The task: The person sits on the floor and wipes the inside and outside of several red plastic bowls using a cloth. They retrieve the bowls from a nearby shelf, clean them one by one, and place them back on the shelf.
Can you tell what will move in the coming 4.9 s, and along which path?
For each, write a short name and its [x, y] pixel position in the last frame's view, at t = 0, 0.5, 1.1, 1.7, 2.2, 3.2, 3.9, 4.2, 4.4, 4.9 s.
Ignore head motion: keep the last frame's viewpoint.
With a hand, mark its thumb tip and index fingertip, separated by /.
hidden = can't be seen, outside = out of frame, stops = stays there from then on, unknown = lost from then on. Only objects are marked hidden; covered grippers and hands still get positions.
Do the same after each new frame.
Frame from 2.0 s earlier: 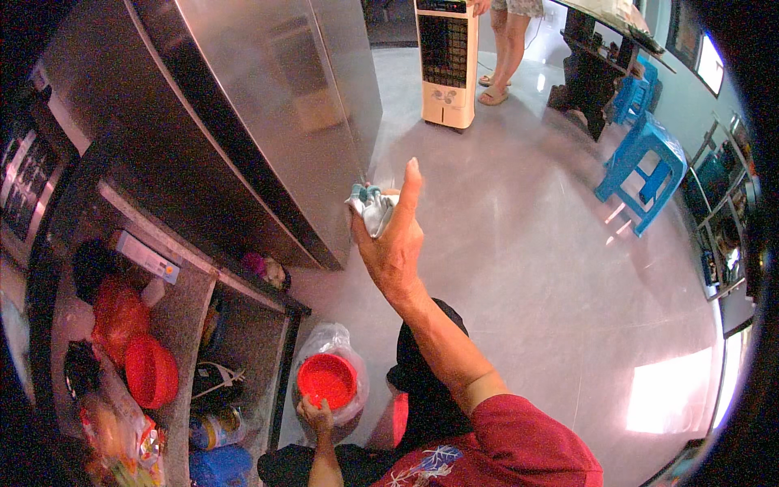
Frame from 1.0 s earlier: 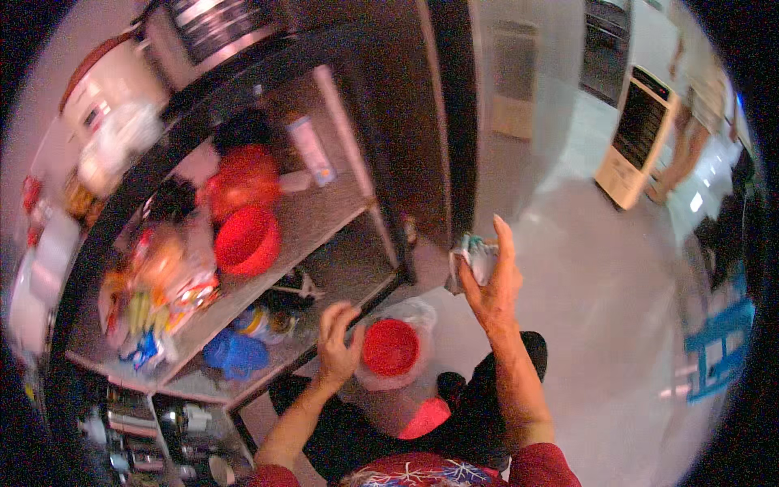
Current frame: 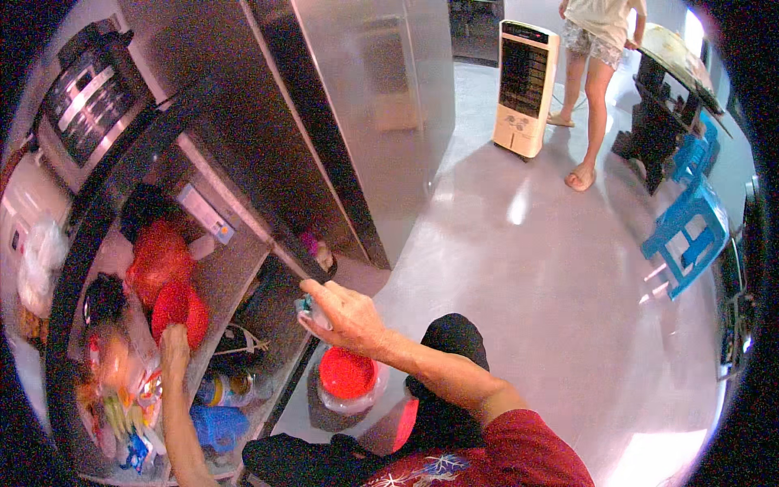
white and teal cloth: [310, 313] [298, 324] [307, 303] [285, 305] [335, 279] [337, 282] [337, 301] [302, 324] [292, 346] [314, 347]
red plastic bowl: [178, 315] [175, 320] [167, 297] [293, 334] [308, 316] [308, 322] [314, 348] [311, 350] [328, 346] [307, 344]
left hand: [182, 333]/[180, 336] [184, 335]/[180, 337] [195, 320]/[190, 316] [292, 349]/[294, 336] [345, 438]/[375, 383] [294, 382]/[271, 347] [293, 378]/[283, 354] [294, 370]/[293, 355] [297, 368]/[294, 349] [286, 365]/[277, 346]
right hand: [305, 317]/[308, 285] [296, 330]/[294, 299] [302, 310]/[309, 273] [284, 320]/[294, 278] [339, 293]/[339, 265] [339, 297]/[336, 271] [324, 301]/[327, 284] [317, 336]/[297, 315] [303, 363]/[286, 354] [324, 358]/[305, 336]

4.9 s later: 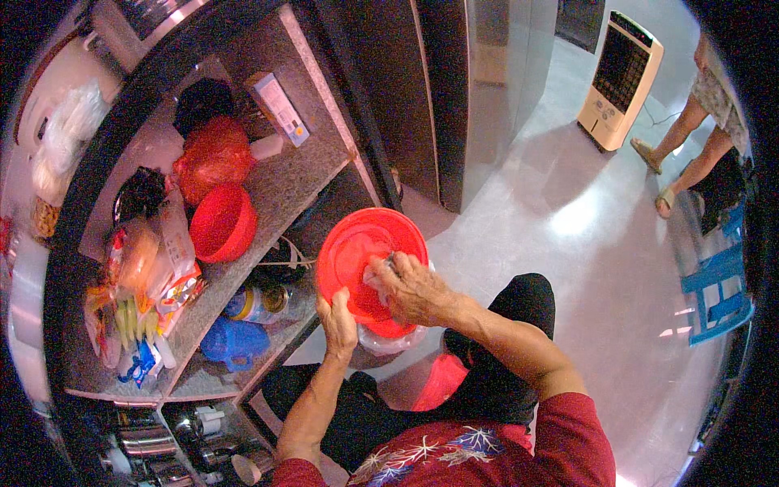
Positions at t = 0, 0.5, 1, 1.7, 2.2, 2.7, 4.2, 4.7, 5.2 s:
white and teal cloth: [381, 275] [370, 260] [396, 255] [356, 267] [395, 242] [365, 282] [381, 277] [360, 264] [350, 307]
red plastic bowl: [371, 270] [390, 269] [376, 270] [404, 289] [386, 294] [391, 315] [369, 274] [386, 277] [363, 264]
left hand: [344, 290]/[337, 266] [355, 287]/[349, 267] [334, 274]/[337, 261] [363, 283]/[354, 268] [349, 302]/[355, 262] [356, 304]/[359, 281] [334, 280]/[325, 257] [341, 280]/[344, 263] [326, 289]/[309, 273]
right hand: [389, 290]/[375, 261] [377, 247]/[384, 225] [396, 275]/[392, 264] [364, 288]/[347, 270] [398, 253]/[393, 231] [376, 275]/[365, 261] [399, 296]/[387, 253] [372, 278]/[358, 251] [361, 326]/[342, 300]

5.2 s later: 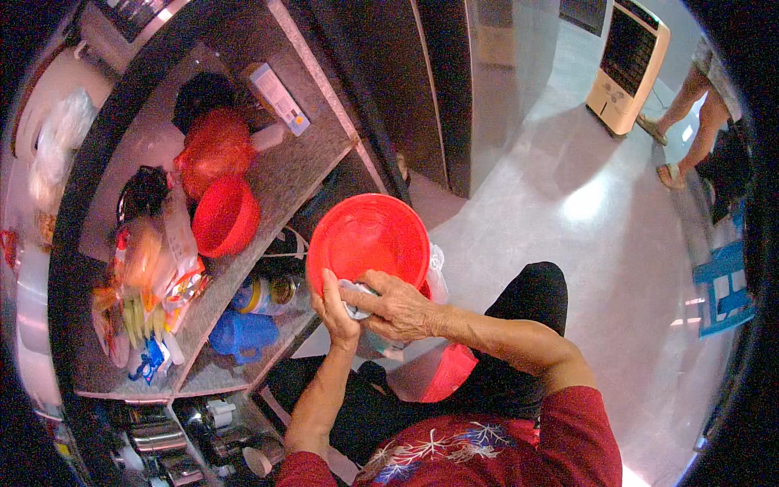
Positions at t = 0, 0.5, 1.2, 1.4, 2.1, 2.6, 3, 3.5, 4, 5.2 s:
white and teal cloth: [355, 298] [421, 200] [371, 261] [387, 216] [407, 219] [385, 282] [391, 262] [426, 193] [414, 221] [354, 240]
red plastic bowl: [369, 253] [353, 253] [343, 224] [369, 247] [359, 235] [427, 310] [428, 307] [377, 255] [390, 287] [383, 260]
left hand: [331, 281]/[313, 264] [308, 266]/[309, 251] [348, 264]/[370, 245] [382, 284]/[385, 262] [357, 265]/[354, 246] [393, 299]/[384, 273] [386, 293]/[373, 261] [344, 268]/[333, 252] [338, 280]/[336, 236] [337, 265]/[335, 249]
right hand: [368, 318]/[347, 292] [418, 224]/[415, 196] [371, 291]/[355, 261] [380, 240]/[381, 200] [393, 252]/[405, 203] [381, 295]/[378, 278] [406, 258]/[391, 257] [439, 212]/[414, 185] [419, 238]/[410, 215] [366, 282]/[346, 260]

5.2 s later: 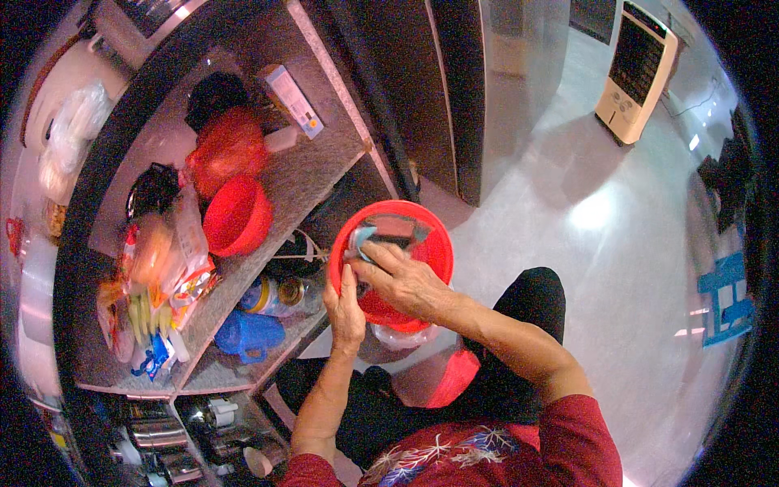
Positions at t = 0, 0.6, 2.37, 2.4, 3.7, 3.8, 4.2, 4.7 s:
white and teal cloth: [364, 243] [367, 267] [396, 242] [395, 250] [387, 278] [401, 283] [382, 240] [365, 258]
red plastic bowl: [392, 264] [380, 256] [405, 267] [404, 265] [378, 261] [378, 264] [408, 265] [386, 260]
left hand: [346, 268]/[344, 252] [336, 268]/[339, 255] [337, 270]/[340, 252] [336, 270]/[339, 252] [329, 266]/[333, 254] [333, 265]/[331, 254] [344, 270]/[349, 252] [325, 268]/[330, 253]
right hand: [375, 285]/[355, 263] [366, 300]/[351, 278] [390, 269]/[384, 249] [392, 275]/[386, 255] [384, 323]/[369, 307] [398, 319]/[384, 307] [378, 270]/[365, 243] [369, 293]/[347, 263]

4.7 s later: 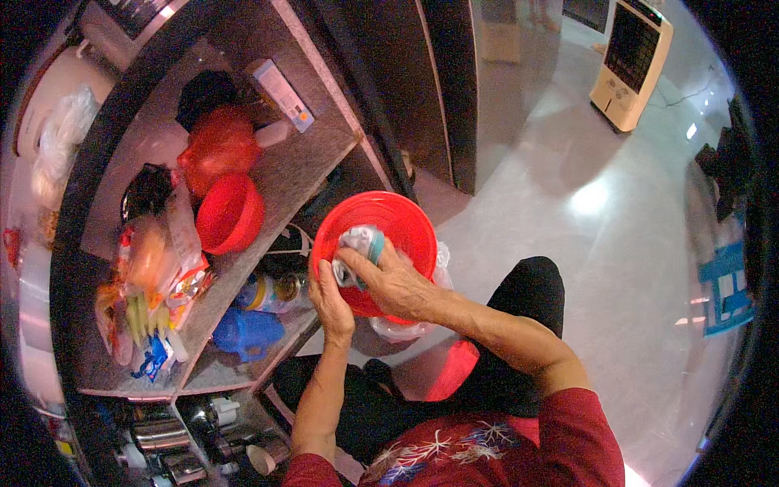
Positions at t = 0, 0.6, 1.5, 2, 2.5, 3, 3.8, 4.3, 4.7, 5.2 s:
white and teal cloth: [358, 251] [357, 277] [432, 215] [422, 205] [417, 214] [416, 216] [407, 218] [408, 216] [404, 220] [403, 200]
red plastic bowl: [374, 253] [398, 259] [356, 274] [394, 296] [401, 293] stops
red plastic bowl: [230, 213] [230, 213] [230, 213] [230, 213] [230, 213] [230, 213] [234, 205] [254, 190] [252, 187] [240, 164]
left hand: [318, 262]/[323, 247] [327, 269]/[338, 256] [321, 276]/[310, 273] [365, 300]/[359, 297] [380, 296]/[372, 296] [392, 313]/[370, 299] [262, 214]/[255, 207] [271, 200]/[270, 205] [261, 199]/[259, 198] [266, 193]/[259, 198]
right hand: [363, 287]/[340, 256] [358, 308]/[340, 278] [435, 237]/[423, 220] [432, 236]/[411, 211] [419, 245]/[405, 224] [419, 243]/[401, 222] [411, 241]/[388, 222] [408, 245]/[390, 226] [404, 247]/[384, 227] [400, 229]/[391, 192]

